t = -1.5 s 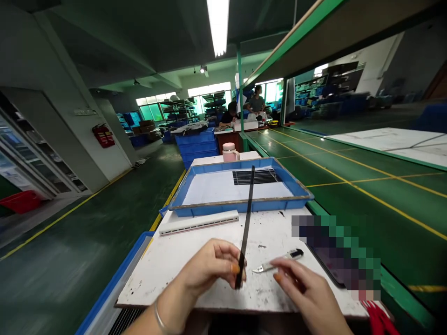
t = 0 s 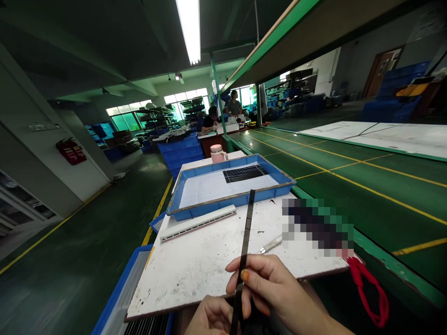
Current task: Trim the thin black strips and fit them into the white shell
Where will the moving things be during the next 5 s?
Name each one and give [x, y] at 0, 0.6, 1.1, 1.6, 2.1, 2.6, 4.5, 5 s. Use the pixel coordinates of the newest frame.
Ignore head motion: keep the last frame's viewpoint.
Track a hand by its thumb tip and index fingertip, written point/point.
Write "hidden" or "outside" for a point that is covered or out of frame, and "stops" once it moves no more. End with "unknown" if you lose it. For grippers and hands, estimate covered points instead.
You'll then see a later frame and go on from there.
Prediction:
thin black strip: [244, 256] [239, 261] [238, 266] [224, 262] [201, 256] [202, 257] [202, 253] [204, 251]
right hand: [238, 270]/[226, 273] [233, 265]/[223, 270] [232, 264]/[223, 270] [238, 258]/[232, 248] [234, 278]/[232, 282] [227, 302]/[227, 312] unknown

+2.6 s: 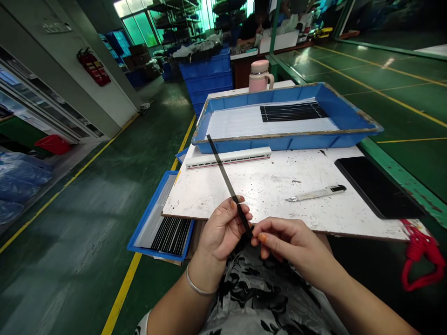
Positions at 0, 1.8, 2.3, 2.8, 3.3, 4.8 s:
left hand: [240, 201]/[240, 201] [250, 222]/[252, 217] [251, 220]/[254, 217] [250, 217]/[252, 213] [240, 201]/[238, 200] [246, 207]/[245, 205]

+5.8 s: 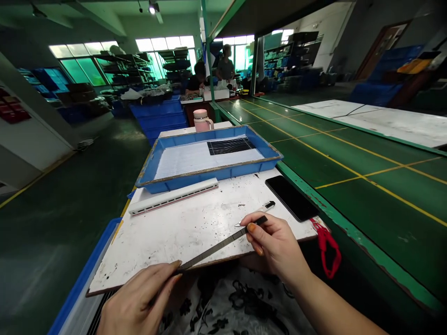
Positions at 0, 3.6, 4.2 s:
thin black strip: [221, 245] [213, 238] [173, 253]
long white slotted shell: [175, 196] [148, 230] [156, 262]
left hand: [175, 280]/[179, 266] [116, 257]/[115, 246] [96, 273]/[117, 261]
right hand: [245, 220]/[241, 225] [212, 241]/[210, 241] [180, 258]/[185, 250]

